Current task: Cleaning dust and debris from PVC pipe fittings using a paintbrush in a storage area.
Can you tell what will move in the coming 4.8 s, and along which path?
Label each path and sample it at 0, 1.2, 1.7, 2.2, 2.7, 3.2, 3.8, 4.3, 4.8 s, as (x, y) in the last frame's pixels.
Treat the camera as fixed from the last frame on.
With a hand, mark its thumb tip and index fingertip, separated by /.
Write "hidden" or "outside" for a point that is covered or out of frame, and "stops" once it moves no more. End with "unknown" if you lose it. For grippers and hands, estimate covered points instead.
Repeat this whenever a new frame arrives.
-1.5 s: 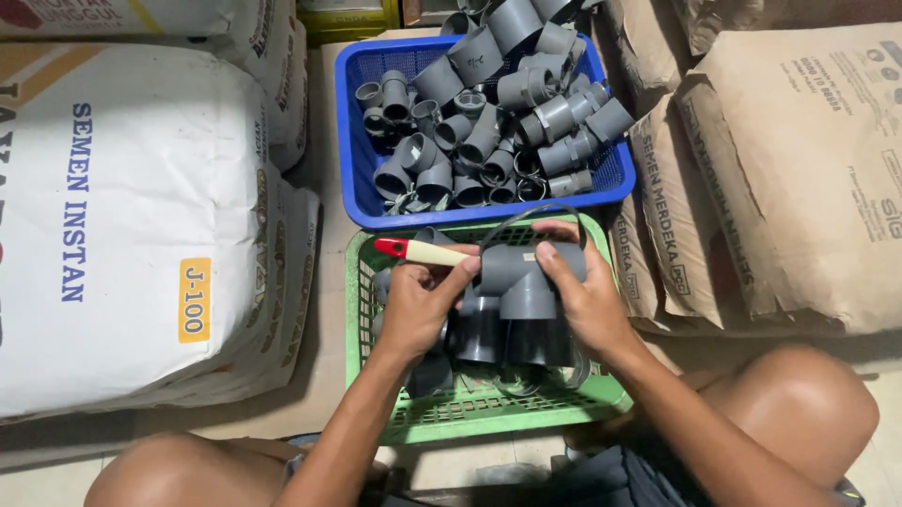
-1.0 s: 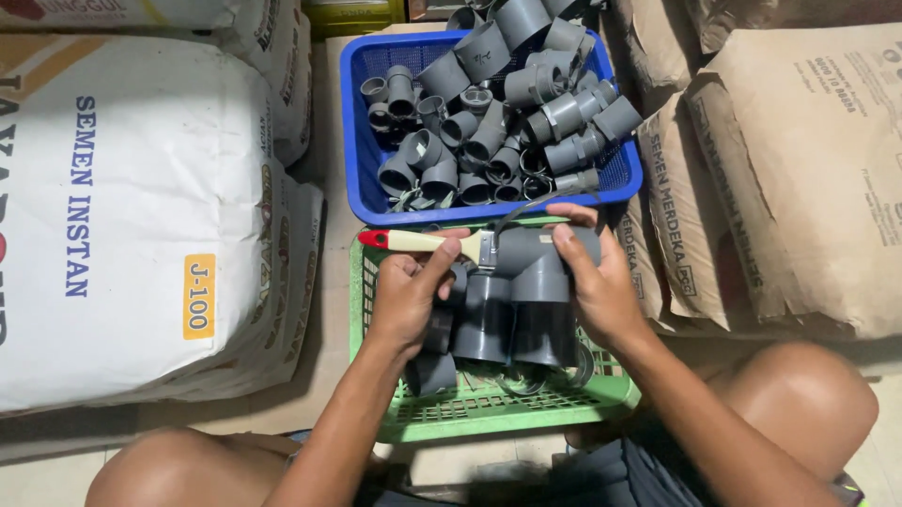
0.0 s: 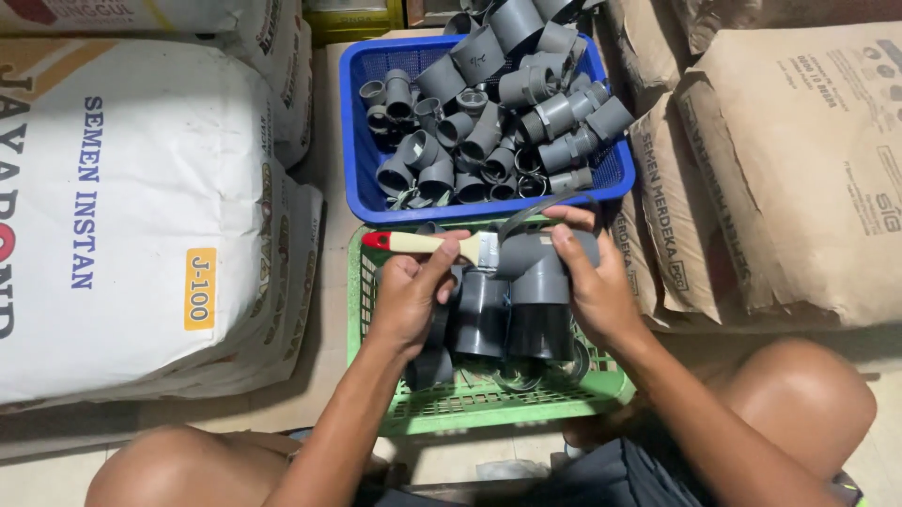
paintbrush with red-tipped cream handle: (454, 248) (445, 242) (439, 239) (446, 248) (450, 250) (439, 243) (434, 236) (445, 246) (446, 245)
gray PVC tee fitting with black strap: (544, 262) (543, 251) (576, 253) (556, 264) (567, 263) (562, 263) (560, 251) (558, 265) (576, 252)
left hand: (454, 245)/(464, 235) (443, 238)/(452, 227) (437, 231)/(449, 221) (446, 242)/(456, 233) (452, 244)/(463, 237) (439, 239)/(450, 229) (435, 237)/(448, 221) (443, 244)/(457, 230) (444, 244)/(460, 230)
right hand: (552, 230)/(545, 213) (550, 280)/(582, 214) (562, 261)/(586, 204) (556, 267)/(567, 206) (544, 272)/(562, 206) (550, 259)/(563, 202) (564, 252)/(578, 215) (569, 256)/(562, 228) (587, 238)/(580, 219)

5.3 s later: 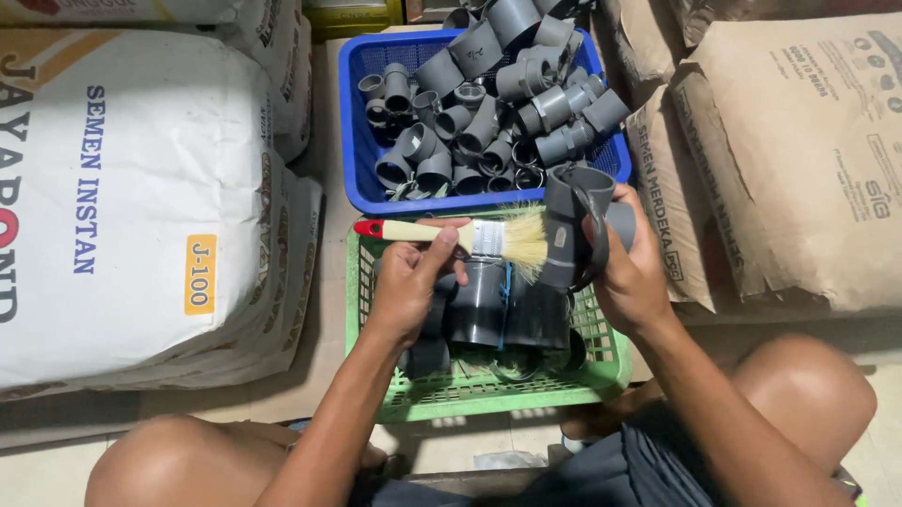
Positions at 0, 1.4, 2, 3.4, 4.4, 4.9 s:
paintbrush with red-tipped cream handle: (451, 234) (425, 224) (430, 226) (407, 215) (444, 226) (447, 228)
gray PVC tee fitting with black strap: (579, 227) (555, 245) (555, 256) (573, 219) (580, 204) (553, 225)
left hand: (448, 231)/(463, 220) (426, 215)/(440, 207) (430, 222)/(446, 214) (401, 203)/(423, 199) (440, 225)/(459, 207) (448, 225)/(463, 205)
right hand: (585, 217)/(580, 199) (526, 269)/(544, 204) (533, 278)/(545, 199) (567, 218)/(576, 174) (628, 191)/(572, 197) (572, 220)/(560, 214)

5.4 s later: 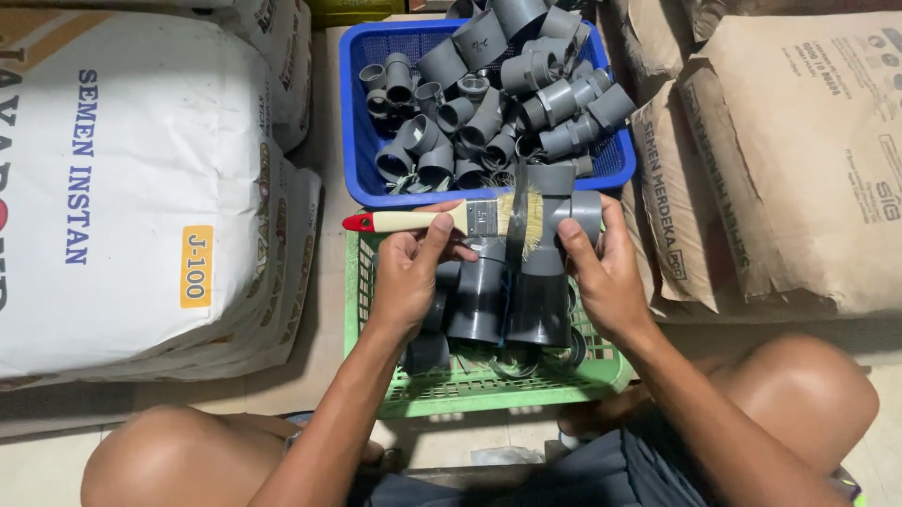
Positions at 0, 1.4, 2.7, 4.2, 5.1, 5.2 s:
paintbrush with red-tipped cream handle: (444, 220) (454, 225) (446, 226) (411, 207) (448, 229) (448, 229)
gray PVC tee fitting with black strap: (552, 218) (570, 220) (565, 218) (561, 224) (561, 239) (559, 239)
left hand: (444, 217)/(459, 203) (452, 226)/(463, 213) (448, 223)/(463, 215) (416, 203)/(428, 193) (455, 228)/(462, 219) (457, 230)/(464, 219)
right hand: (569, 223)/(572, 206) (610, 199)/(574, 198) (574, 215)/(577, 207) (553, 256)/(576, 176) (549, 259)/(559, 189) (549, 260)/(558, 190)

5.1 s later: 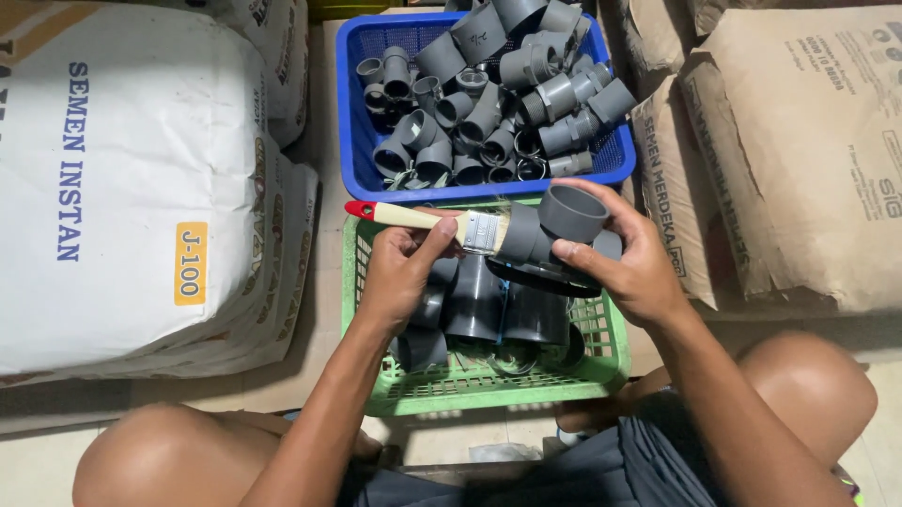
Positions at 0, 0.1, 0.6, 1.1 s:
paintbrush with red-tipped cream handle: (445, 225) (446, 226) (457, 224) (399, 194)
gray PVC tee fitting with black strap: (560, 235) (558, 236) (544, 224) (558, 213)
left hand: (453, 225)/(460, 215) (455, 226)/(462, 216) (450, 219)/(469, 216) (367, 187)/(400, 182)
right hand: (548, 255)/(558, 185) (548, 257)/(557, 186) (539, 246)/(555, 181) (549, 228)/(576, 175)

